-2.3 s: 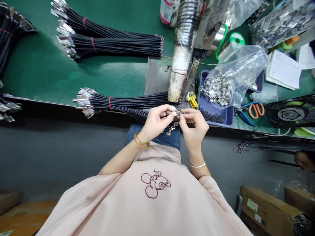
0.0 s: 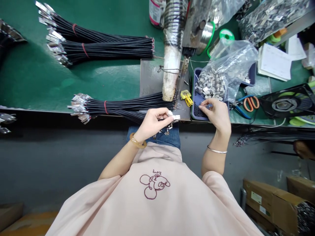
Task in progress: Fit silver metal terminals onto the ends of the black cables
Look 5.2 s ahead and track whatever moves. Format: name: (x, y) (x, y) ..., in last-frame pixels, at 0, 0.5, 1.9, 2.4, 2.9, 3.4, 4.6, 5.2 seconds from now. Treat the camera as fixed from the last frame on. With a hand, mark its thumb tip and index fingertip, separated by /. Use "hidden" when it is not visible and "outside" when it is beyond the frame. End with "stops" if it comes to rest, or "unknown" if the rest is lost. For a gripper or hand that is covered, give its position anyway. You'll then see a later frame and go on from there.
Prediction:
left hand: (175, 118)/(172, 122) (172, 118)/(169, 119) (174, 116)/(172, 117) (174, 116)/(172, 118) (174, 113)/(174, 114) (175, 113)/(174, 115) (163, 109)/(165, 110) (171, 117)/(173, 118)
right hand: (199, 106)/(201, 107) (178, 113)/(179, 113) (193, 111)/(195, 110) (178, 116)/(179, 118) (179, 113)/(181, 116) (179, 114)/(181, 118) (210, 99)/(208, 100) (207, 105)/(206, 107)

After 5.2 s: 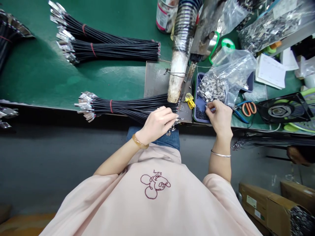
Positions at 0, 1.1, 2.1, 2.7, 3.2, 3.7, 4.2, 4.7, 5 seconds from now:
right hand: (208, 109)/(207, 110) (179, 117)/(178, 118) (189, 116)/(187, 118) (182, 118)/(181, 119) (180, 116)/(177, 115) (178, 118)/(176, 119) (197, 116)/(199, 113) (182, 116)/(182, 119) (181, 114)/(181, 117)

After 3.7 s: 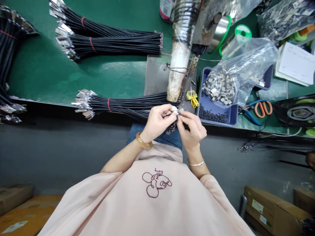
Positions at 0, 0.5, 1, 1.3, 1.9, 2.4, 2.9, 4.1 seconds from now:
right hand: (179, 118)/(176, 119) (199, 118)/(200, 114) (182, 116)/(183, 120) (182, 114)/(181, 118) (182, 116)/(182, 119) (183, 117)/(181, 120) (181, 117)/(182, 120) (182, 114)/(180, 117)

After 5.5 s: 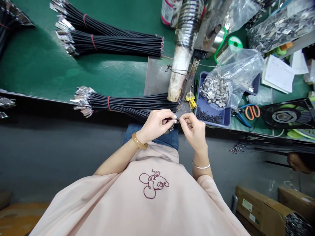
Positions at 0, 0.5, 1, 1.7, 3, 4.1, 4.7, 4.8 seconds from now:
silver metal terminal: (178, 120) (178, 121) (181, 126) (179, 117) stops
right hand: (181, 119)/(180, 121) (179, 121)/(179, 124) (211, 111)/(211, 113) (185, 117)/(185, 117) (183, 115)/(182, 111) (206, 109)/(204, 110) (198, 109)/(200, 110) (189, 113)/(191, 113)

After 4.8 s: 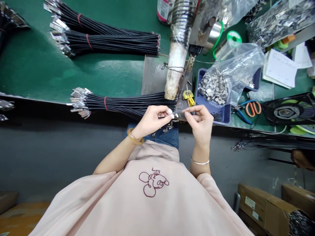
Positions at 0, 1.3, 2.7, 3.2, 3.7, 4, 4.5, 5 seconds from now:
black cable: hidden hidden hidden hidden (125, 101) (125, 102) (125, 109) (125, 108)
silver metal terminal: (177, 115) (178, 115) (177, 113) (171, 125) (174, 123) (174, 123) hidden hidden
left hand: (174, 118)/(172, 120) (174, 118)/(173, 119) (175, 113)/(173, 116) (169, 120)/(169, 122) (158, 99)/(157, 101) (158, 103)/(157, 105) (173, 119)/(173, 120) (173, 115)/(172, 116)
right hand: (187, 111)/(189, 111) (198, 115)/(196, 110) (181, 116)/(181, 120) (223, 110)/(224, 107) (213, 105)/(213, 106) (212, 107)/(212, 109) (210, 105)/(211, 108) (185, 117)/(184, 117)

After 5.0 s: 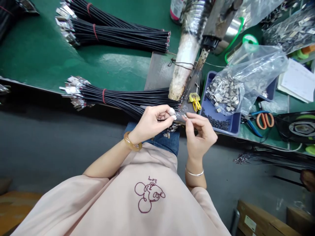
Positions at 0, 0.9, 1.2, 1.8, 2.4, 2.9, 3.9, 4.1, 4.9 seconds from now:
silver metal terminal: (184, 117) (179, 113) (178, 114) (181, 116) (180, 114) stops
left hand: (175, 118)/(174, 119) (175, 120)/(172, 126) (175, 118)/(171, 126) (174, 119)/(171, 125) (175, 113)/(175, 119) (176, 112)/(174, 118) (176, 115)/(174, 122) (176, 114)/(176, 120) (174, 112)/(176, 116)
right hand: (189, 121)/(187, 121) (184, 118)/(182, 120) (181, 119)/(179, 117) (185, 124)/(184, 122) (182, 121)/(181, 123) (182, 120)/(180, 121) (184, 118)/(182, 119) (183, 117)/(181, 119) (182, 116)/(181, 118)

